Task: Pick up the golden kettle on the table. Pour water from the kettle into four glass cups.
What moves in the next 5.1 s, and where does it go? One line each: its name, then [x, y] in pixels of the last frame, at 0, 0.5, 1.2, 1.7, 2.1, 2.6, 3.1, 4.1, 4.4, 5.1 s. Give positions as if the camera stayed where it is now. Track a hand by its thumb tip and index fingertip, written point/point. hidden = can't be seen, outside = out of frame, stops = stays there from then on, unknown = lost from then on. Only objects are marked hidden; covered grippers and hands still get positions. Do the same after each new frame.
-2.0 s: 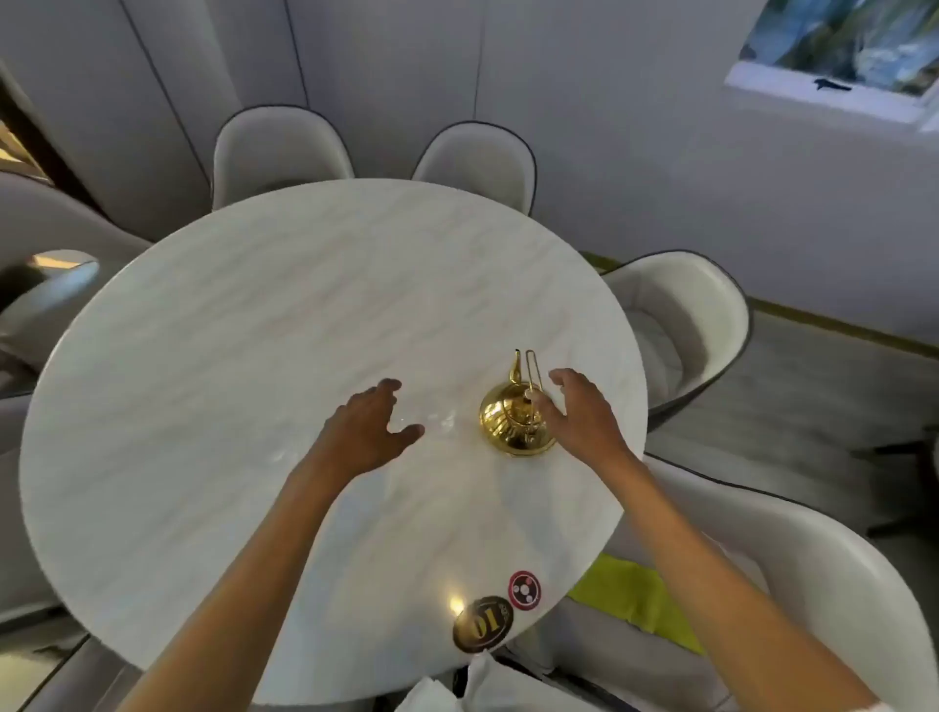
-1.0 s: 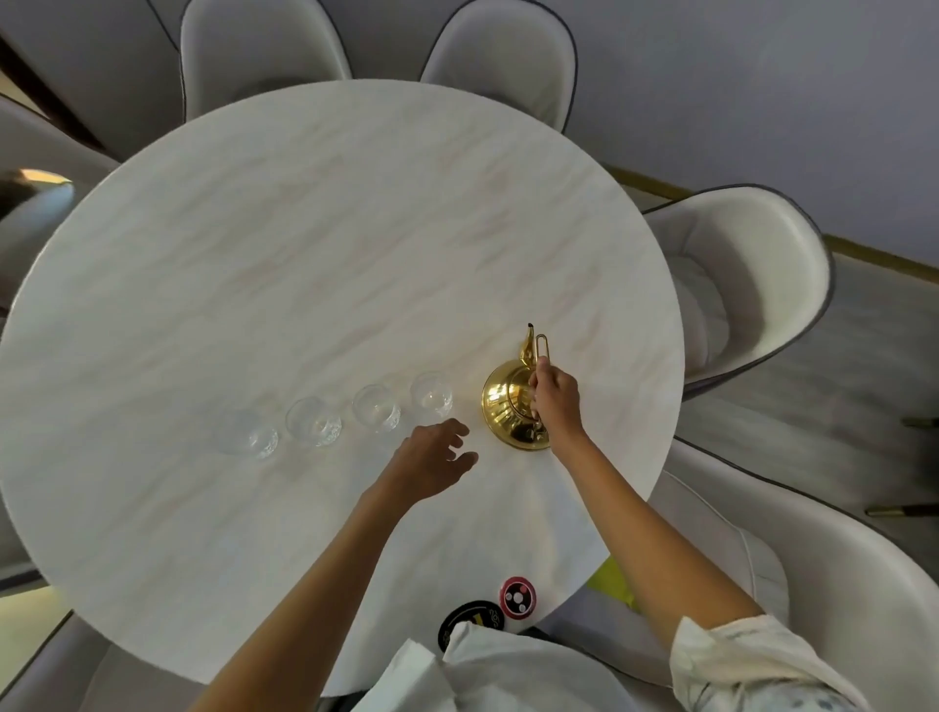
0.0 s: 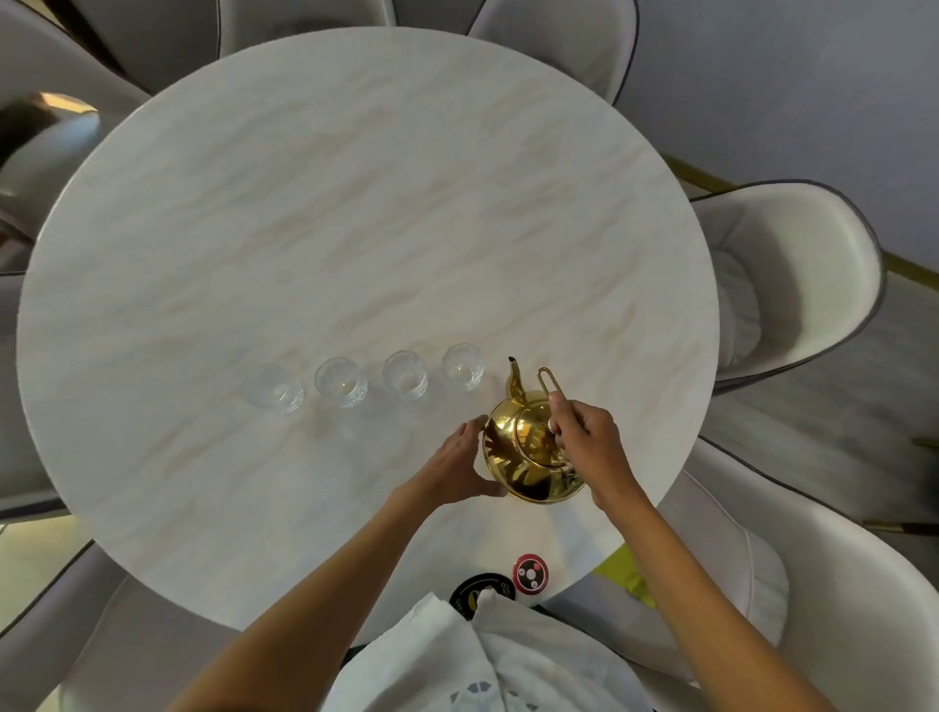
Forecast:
golden kettle: [533, 445] [518, 462] [510, 452] [513, 453] stops
left hand: [508, 492]/[485, 420] [506, 508]/[482, 433] [498, 495]/[473, 427] [499, 490]/[479, 438] [504, 487]/[483, 436] stops
right hand: [557, 395]/[549, 431] [524, 407]/[522, 440] [489, 379]/[483, 402] [486, 373]/[480, 395] [487, 370]/[482, 392] stops

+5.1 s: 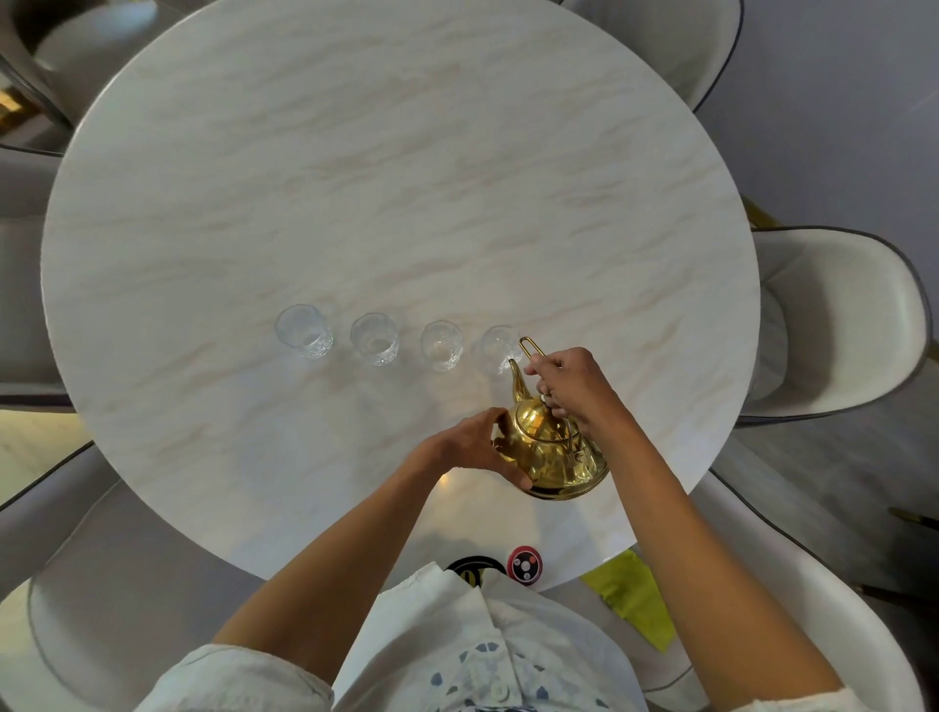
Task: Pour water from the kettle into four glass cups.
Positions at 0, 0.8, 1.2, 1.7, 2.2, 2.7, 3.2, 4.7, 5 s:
golden kettle: [549, 445] [505, 449] [470, 447] [463, 446] [466, 445] [469, 444] [473, 444] stops
left hand: [532, 481]/[514, 429] [482, 490]/[473, 411] [446, 484]/[442, 412] [439, 488]/[440, 424] [439, 482]/[443, 429] [441, 482]/[445, 424] [444, 482]/[449, 422] [448, 482]/[451, 430] [449, 484]/[451, 434]
right hand: [537, 356]/[526, 374] [514, 389]/[505, 402] [466, 377]/[457, 391] [451, 357]/[442, 371] stops

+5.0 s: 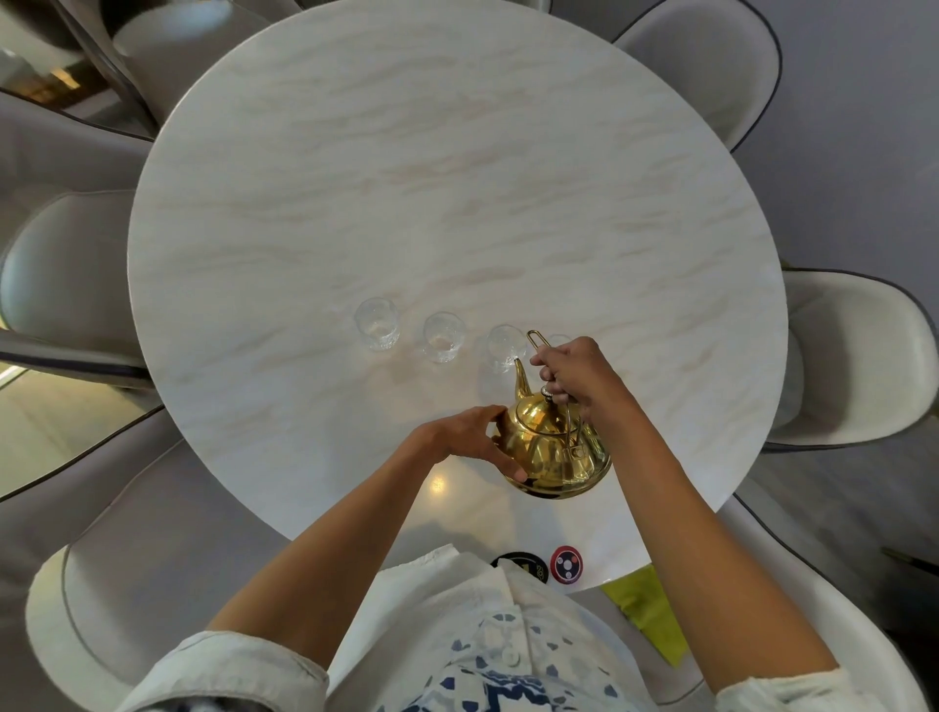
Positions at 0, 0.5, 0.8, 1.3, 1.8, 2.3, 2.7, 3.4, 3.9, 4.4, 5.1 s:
golden kettle: [552, 445] [544, 443] [524, 442] [481, 435] [479, 430] [484, 422] stops
left hand: [526, 476]/[516, 431] [520, 480]/[512, 416] [496, 479]/[491, 405] [452, 473]/[448, 399] [451, 468]/[447, 407] [455, 457]/[453, 408] [459, 457]/[455, 413] stops
right hand: [543, 354]/[532, 365] [551, 368]/[540, 378] [541, 381]/[531, 390] [488, 369]/[478, 377] [466, 349]/[459, 357] [468, 336]/[461, 344] stops

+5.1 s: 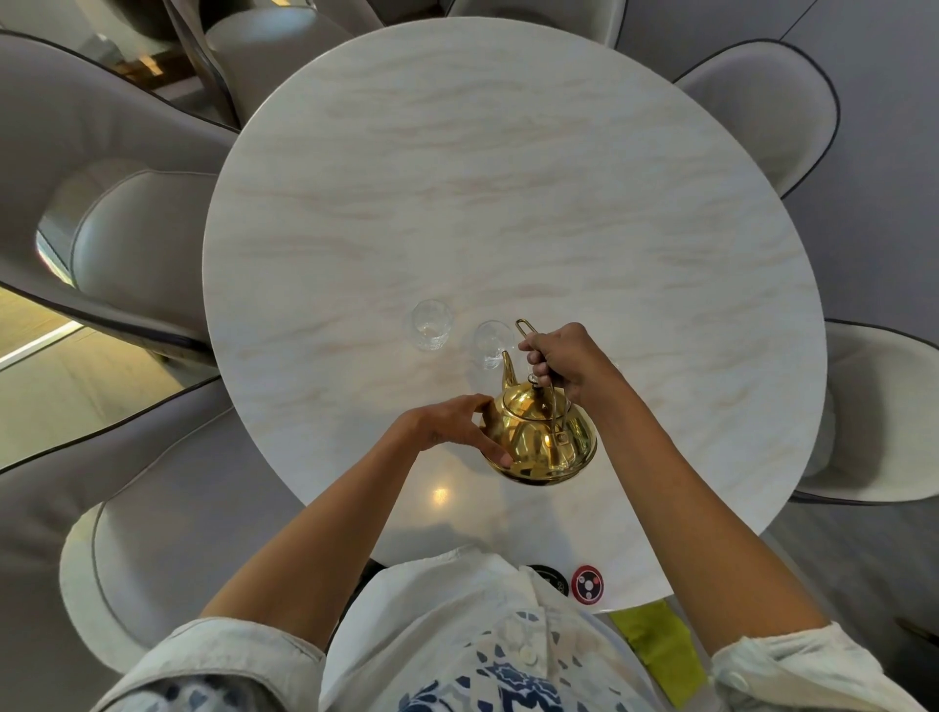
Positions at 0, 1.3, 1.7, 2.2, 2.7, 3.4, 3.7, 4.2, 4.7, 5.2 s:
golden kettle: [538, 432] [490, 427] [457, 417] [459, 409] [462, 410] [467, 408] stops
left hand: [508, 461]/[504, 418] [456, 460]/[457, 391] [433, 456]/[431, 389] [432, 442]/[433, 397] [433, 437]/[435, 399] [439, 431]/[436, 397] stops
right hand: [530, 345]/[521, 353] [496, 353]/[481, 358] [456, 337]/[445, 341] [445, 324]/[439, 327] [451, 322]/[439, 327] [456, 317]/[444, 323] stops

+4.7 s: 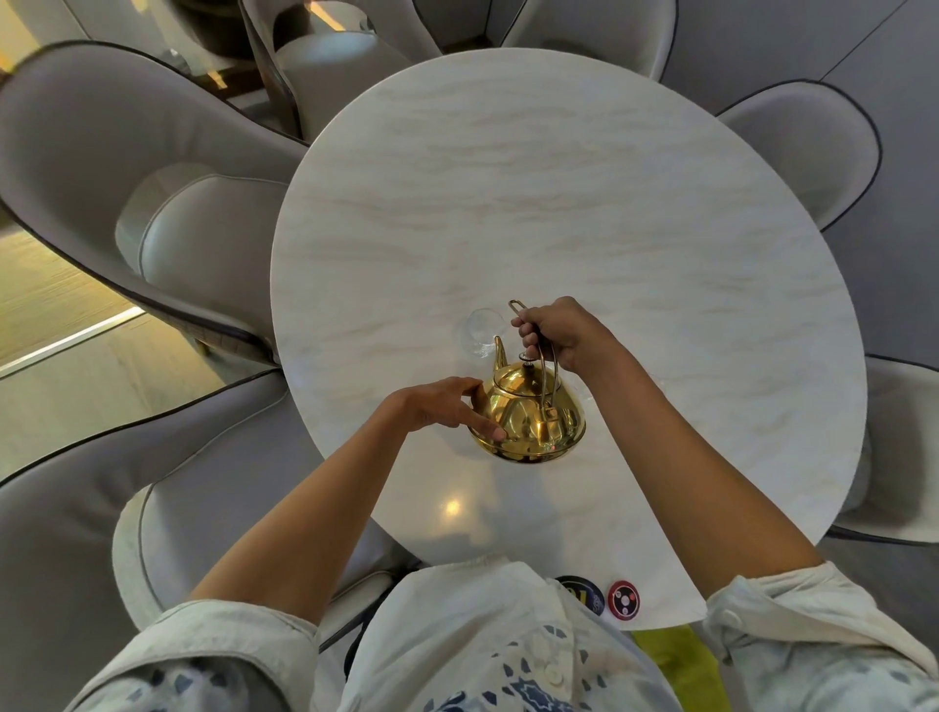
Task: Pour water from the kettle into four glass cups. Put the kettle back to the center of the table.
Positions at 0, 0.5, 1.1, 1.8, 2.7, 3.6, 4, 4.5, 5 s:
golden kettle: [528, 411] [527, 411] [528, 412] [517, 421] [585, 465] [730, 506] [752, 469] [739, 450] [738, 446]
left hand: [501, 432]/[497, 399] [498, 431]/[494, 398] [500, 433]/[494, 404] [492, 455]/[483, 387] [550, 491]/[541, 413] [704, 531]/[668, 461] [716, 484]/[699, 438] [711, 481]/[691, 432] [712, 481]/[700, 438]
right hand: [525, 320]/[514, 327] [523, 319]/[512, 327] [523, 322]/[512, 328] [535, 352]/[522, 359] [622, 417]/[613, 431] [788, 475]/[781, 486] [803, 440]/[791, 452] [780, 419]/[765, 430] [774, 414]/[761, 428]

